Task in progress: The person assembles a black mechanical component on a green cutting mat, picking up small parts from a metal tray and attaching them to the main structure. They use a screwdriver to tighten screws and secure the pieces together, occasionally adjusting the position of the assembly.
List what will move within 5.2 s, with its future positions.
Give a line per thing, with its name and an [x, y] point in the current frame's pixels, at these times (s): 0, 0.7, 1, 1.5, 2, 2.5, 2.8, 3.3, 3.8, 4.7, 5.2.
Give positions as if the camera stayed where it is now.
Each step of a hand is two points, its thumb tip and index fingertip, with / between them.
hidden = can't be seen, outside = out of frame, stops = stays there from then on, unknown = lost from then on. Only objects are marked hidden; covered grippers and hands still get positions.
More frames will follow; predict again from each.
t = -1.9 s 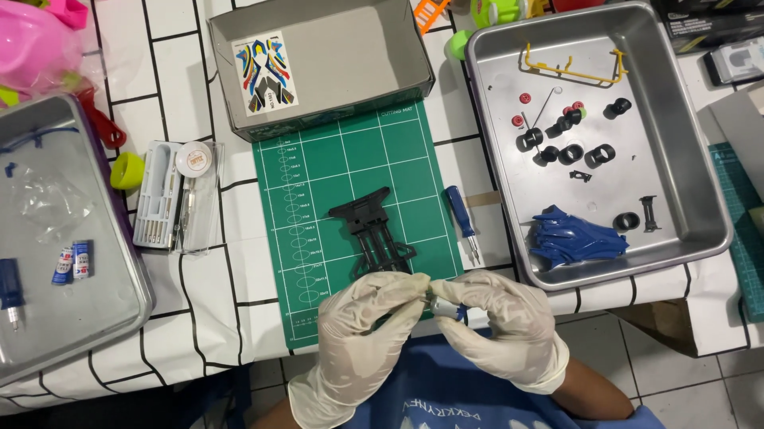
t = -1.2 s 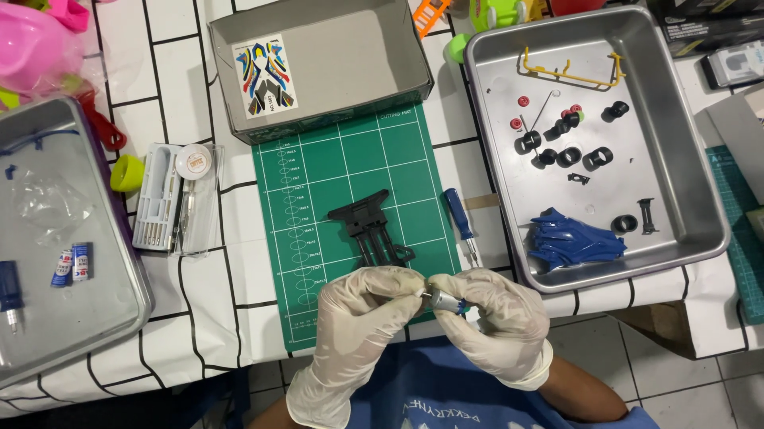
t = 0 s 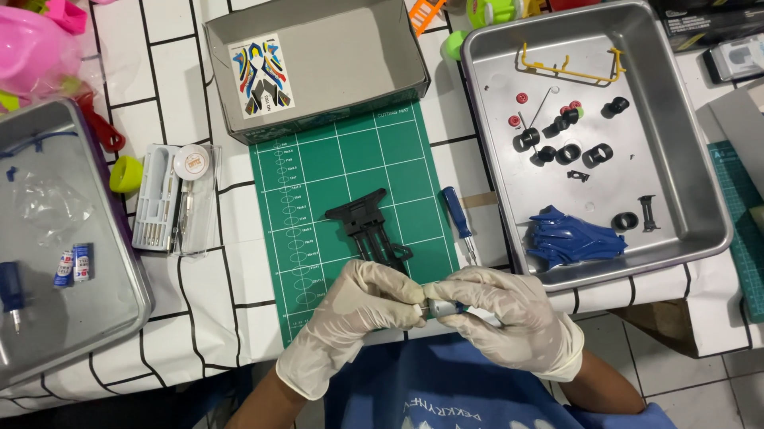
black toy car chassis: [372, 242] [372, 242] [372, 242] [372, 242] [372, 242] [372, 242] [372, 242] [372, 242] [372, 242] [394, 255] [375, 255]
small silver and blue motor: [442, 309] [447, 320] [447, 325] [446, 331] [441, 324] [435, 300] [463, 267] [419, 284] [377, 267] [441, 278] [449, 265]
tiny white pinion gear: [424, 310] [428, 325] [428, 330] [425, 319] [422, 308] [419, 299] [444, 267] [401, 292] [354, 276] hidden hidden
left hand: [426, 320]/[424, 306] [430, 333]/[429, 320] [430, 336]/[422, 330] [431, 340]/[421, 334] [425, 333]/[425, 326] [417, 305]/[422, 294] [324, 314]/[337, 282] [401, 302]/[389, 276] [360, 283]/[359, 262] [352, 259]/[371, 234] [366, 286]/[357, 265]
right hand: [447, 318]/[439, 284] [450, 327]/[442, 296] [450, 329]/[446, 300] [449, 333]/[445, 303] [447, 328]/[439, 298] [441, 303]/[431, 278] [463, 278]/[462, 252] [428, 297]/[421, 258] [398, 292]/[411, 234] [445, 270]/[439, 260] [459, 281]/[454, 240]

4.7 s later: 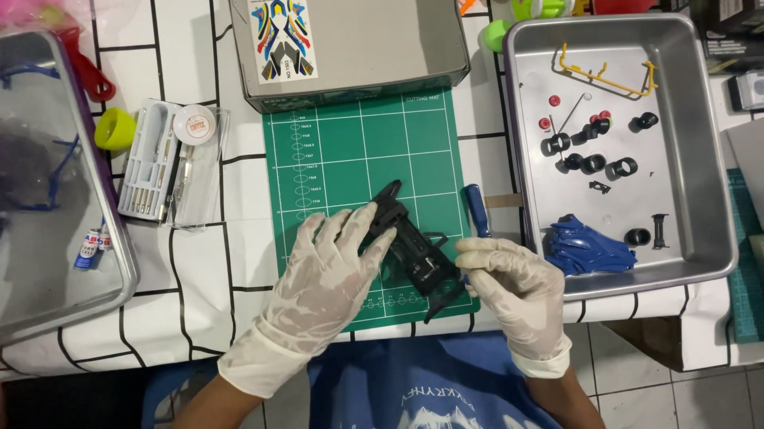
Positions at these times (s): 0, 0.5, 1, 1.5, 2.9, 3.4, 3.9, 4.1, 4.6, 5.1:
black toy car chassis: [413, 250] [398, 249] [401, 250] [400, 246] [400, 244] [402, 243] [409, 239] [412, 236] stops
small silver and blue motor: [467, 280] [481, 269] [443, 260] [411, 282] [405, 283] [407, 275] [416, 271] [416, 269] [409, 269] [417, 269]
left hand: [367, 249]/[392, 226] [385, 281]/[380, 259] [387, 276]/[385, 267] [379, 276]/[378, 256] [390, 277]/[380, 263] [384, 281]/[378, 265] [400, 275]/[401, 260] [400, 274]/[403, 260] [395, 267]/[392, 274] [404, 273]/[403, 262]
right hand: [471, 272]/[466, 261] [486, 284]/[490, 243] [448, 275]/[472, 232] [415, 287]/[402, 268] [409, 276]/[421, 283] [422, 294]/[405, 263] [433, 283]/[427, 256] [427, 276]/[421, 245] [415, 271]/[406, 256] [432, 269]/[422, 242]

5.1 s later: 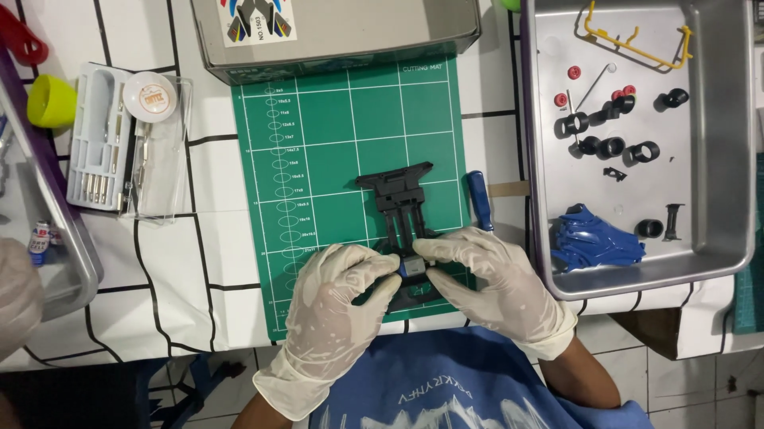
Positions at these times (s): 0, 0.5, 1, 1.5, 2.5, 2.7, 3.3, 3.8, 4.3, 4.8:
black toy car chassis: [403, 229] [404, 230] [406, 226] [405, 226] [403, 228] [405, 227] [417, 240] [431, 245] stops
small lime green gear: hidden hidden hidden hidden hidden hidden hidden hidden [654, 105] [548, 195]
left hand: [398, 273]/[397, 262] [399, 275]/[400, 267] [414, 261]/[409, 267] [407, 266]/[395, 276] [399, 272]/[401, 262] [399, 272]/[401, 259] [393, 281]/[356, 297] [414, 278]/[431, 233] [408, 271]/[420, 210] [377, 287]/[382, 239]
right hand: [428, 269]/[418, 243] [429, 272]/[421, 246] [421, 308]/[431, 281] [429, 300]/[430, 279] [413, 272]/[409, 253] [412, 269]/[405, 253] [566, 320]/[573, 309] [655, 238]/[658, 198] [673, 159]/[665, 132] [631, 118]/[629, 96]

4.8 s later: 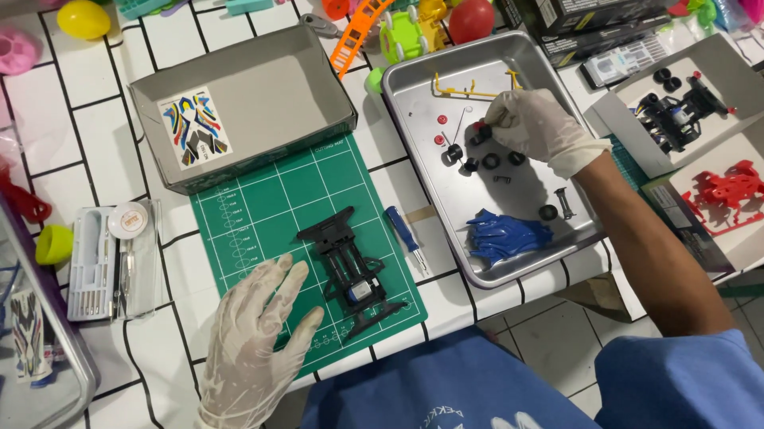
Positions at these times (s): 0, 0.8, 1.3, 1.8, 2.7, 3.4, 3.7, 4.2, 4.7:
black toy car chassis: [350, 271] [350, 271] [352, 274] [319, 310] [323, 314] stops
small silver and blue motor: [359, 291] [359, 291] [355, 293] [349, 311] [345, 302] [340, 292] stops
small lime green gear: [450, 208] [383, 332] [371, 237] [297, 313] [315, 328] [336, 276] [337, 280] hidden hidden
thin metal axle rod: [458, 126] [458, 126] hidden hidden hidden hidden hidden [401, 292] [373, 289]
left hand: [317, 311]/[300, 266] [379, 335]/[374, 333] [357, 252]/[358, 251] [288, 328]/[281, 324] [302, 330]/[296, 325] [316, 277]/[318, 290] [323, 282]/[322, 290] [326, 273]/[321, 274] [324, 276]/[324, 276]
right hand: [498, 137]/[489, 124] [444, 320]/[490, 294] [467, 116]/[468, 104] [466, 107]/[467, 94] [376, 316]/[355, 310] [394, 288]/[385, 283] [388, 298]/[384, 282] [435, 299]/[426, 276] [385, 290]/[383, 283]

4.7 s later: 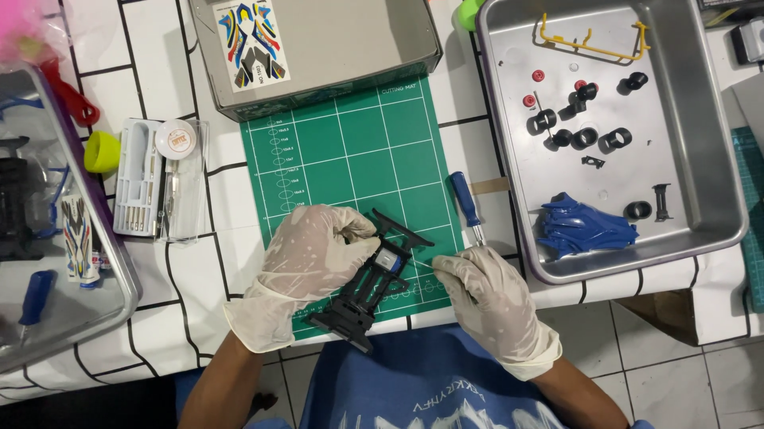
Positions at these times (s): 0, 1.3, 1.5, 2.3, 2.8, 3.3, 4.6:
black toy car chassis: [372, 280] [375, 281] [375, 281] [381, 281] [382, 280] [388, 281] [391, 281]
thin metal axle rod: [425, 265] [395, 250] [395, 251] [397, 246] [398, 246] [395, 245] [391, 243]
right hand: [438, 268]/[438, 260] [417, 263]/[421, 256] [420, 264]/[418, 253] [422, 256]/[416, 241] [429, 261]/[421, 246] [430, 256]/[432, 248] [433, 251]/[420, 241]

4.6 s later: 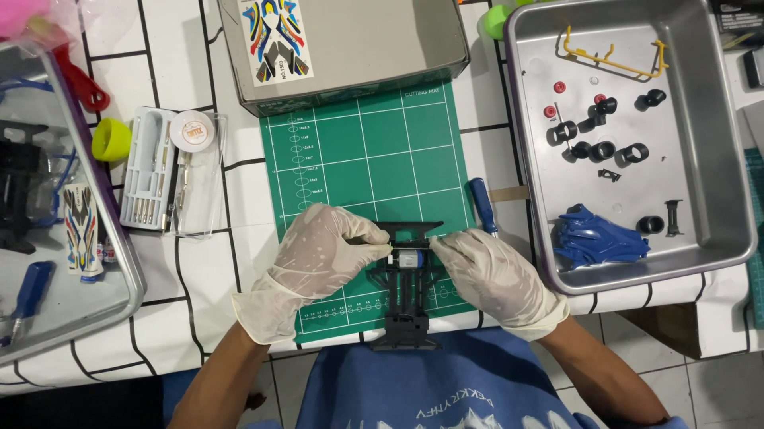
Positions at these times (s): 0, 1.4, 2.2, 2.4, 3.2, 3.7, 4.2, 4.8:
left hand: [383, 248]/[388, 246] [383, 252]/[391, 249] [384, 252]/[394, 246] [383, 251]/[393, 245] [384, 251]/[384, 263] [381, 252]/[388, 255] stops
right hand: [447, 256]/[435, 246] [449, 253]/[435, 236] [445, 254]/[440, 238] [448, 259]/[442, 241] [468, 258]/[471, 245] [447, 266]/[440, 254] [447, 250]/[439, 262] [451, 249]/[446, 240]

